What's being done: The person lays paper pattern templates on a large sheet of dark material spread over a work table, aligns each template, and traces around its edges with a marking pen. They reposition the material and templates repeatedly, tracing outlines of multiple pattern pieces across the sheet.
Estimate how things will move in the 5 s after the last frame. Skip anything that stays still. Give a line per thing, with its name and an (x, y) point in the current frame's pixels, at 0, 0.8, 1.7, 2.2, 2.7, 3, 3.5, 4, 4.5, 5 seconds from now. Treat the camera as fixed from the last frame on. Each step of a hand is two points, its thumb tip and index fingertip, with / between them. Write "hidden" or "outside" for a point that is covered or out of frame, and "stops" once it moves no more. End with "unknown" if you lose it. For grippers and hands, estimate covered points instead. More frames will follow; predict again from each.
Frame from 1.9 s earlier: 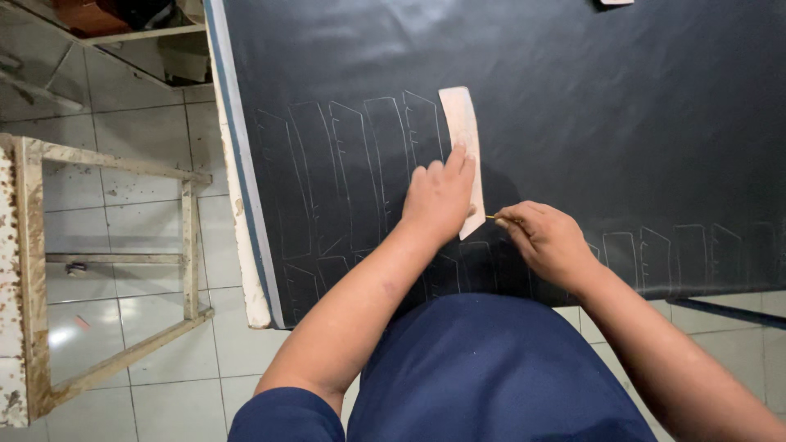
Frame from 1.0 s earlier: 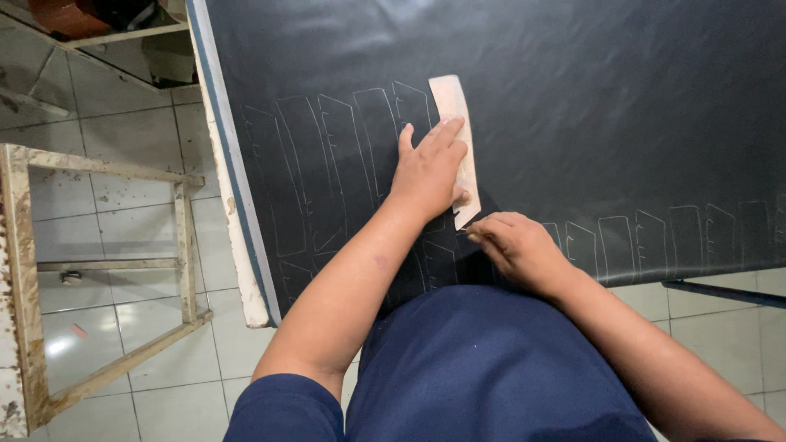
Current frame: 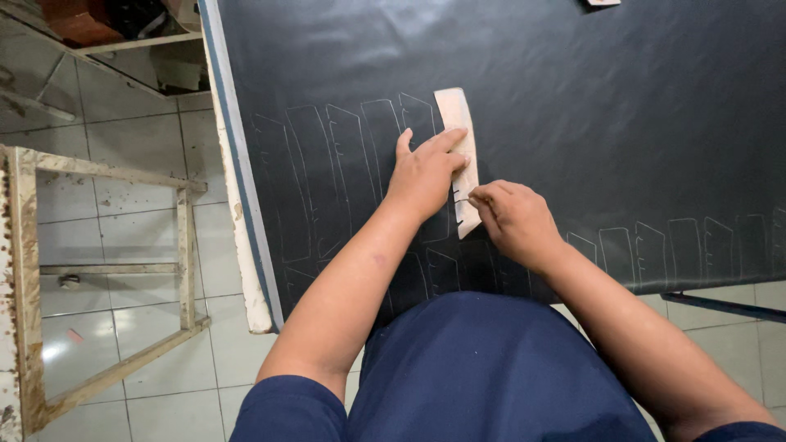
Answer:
notched beige paper pattern template: (461, 161) (458, 160) (502, 178) (493, 160) stops
thin gold marking pen: (467, 199) (455, 168) (505, 183) (529, 191) (524, 193) (527, 196) (526, 197) (502, 174) (478, 150) (482, 123)
left hand: (456, 167)/(464, 166) (443, 165)/(459, 160) (483, 181)/(489, 148) (484, 209)/(482, 159) (486, 207)/(482, 159) (486, 208)/(482, 162) (485, 208)/(489, 178) (492, 204)/(491, 179) (489, 212)/(490, 191) (494, 198)/(496, 182)
right hand: (473, 203)/(473, 198) (465, 171)/(469, 168) (524, 203)/(517, 206) (510, 193)/(513, 176) (511, 199)/(510, 175) (511, 200)/(510, 176) (509, 203)/(509, 177) (505, 150)/(507, 147) (477, 149)/(480, 147) (482, 119)/(484, 118)

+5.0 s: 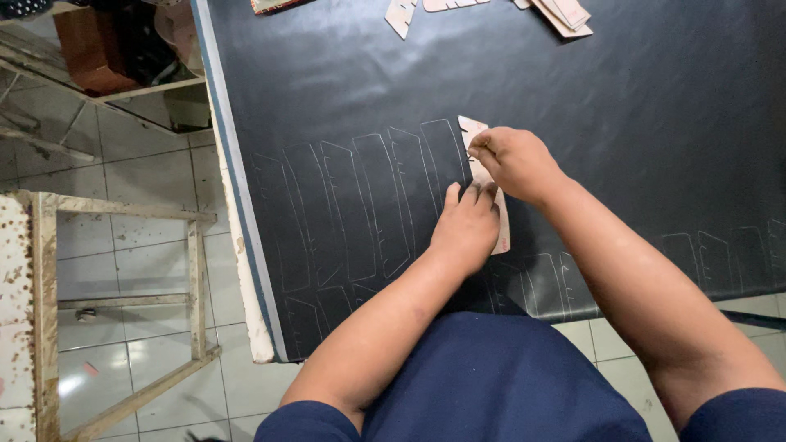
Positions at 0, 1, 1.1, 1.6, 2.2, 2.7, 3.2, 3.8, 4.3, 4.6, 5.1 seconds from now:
notched beige paper pattern template: (486, 184) (487, 183) (486, 184) (487, 183) (489, 187) (489, 188) (485, 187) (490, 181) (538, 204) (527, 175) (521, 176)
thin gold marking pen: (472, 152) (463, 120) (462, 114) (495, 124) (521, 251) (502, 263) (486, 211) (538, 217) (583, 212) (559, 199) (548, 214)
left hand: (488, 222)/(490, 207) (487, 220)/(489, 207) (487, 220)/(490, 208) (487, 219)/(492, 201) (491, 243)/(496, 200) (485, 224)/(493, 201) (477, 202)/(490, 199) (496, 217)/(477, 204) (516, 193)/(521, 170) (520, 231)/(511, 176) (516, 232)/(509, 180)
right hand: (472, 148)/(474, 147) (466, 123)/(467, 120) (464, 114)/(464, 112) (498, 121)/(499, 116) (527, 256)/(525, 247) (505, 269)/(503, 261) (491, 222)/(488, 215) (535, 225)/(516, 221) (573, 224)/(560, 227) (541, 210)/(544, 201) (543, 235)/(538, 196)

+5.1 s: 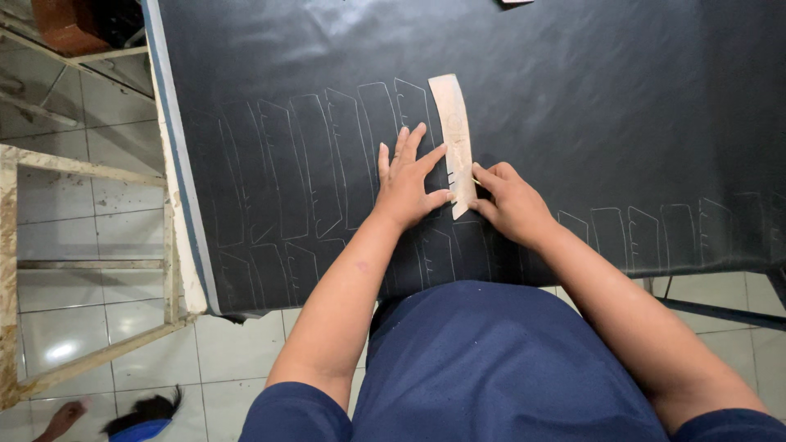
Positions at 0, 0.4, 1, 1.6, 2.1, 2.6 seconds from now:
thin gold marking pen: (479, 183) (478, 183) (478, 182) (479, 184) (455, 142) (441, 132)
left hand: (450, 200)/(445, 149) (450, 199)/(444, 147) (450, 200)/(445, 149) (451, 202)/(455, 163) (470, 197)/(454, 169) (475, 185)/(462, 176)
right hand: (473, 204)/(471, 165) (473, 203)/(471, 165) (472, 206)/(471, 167) (473, 208)/(472, 170) (451, 143)/(454, 138) (443, 133)/(444, 132)

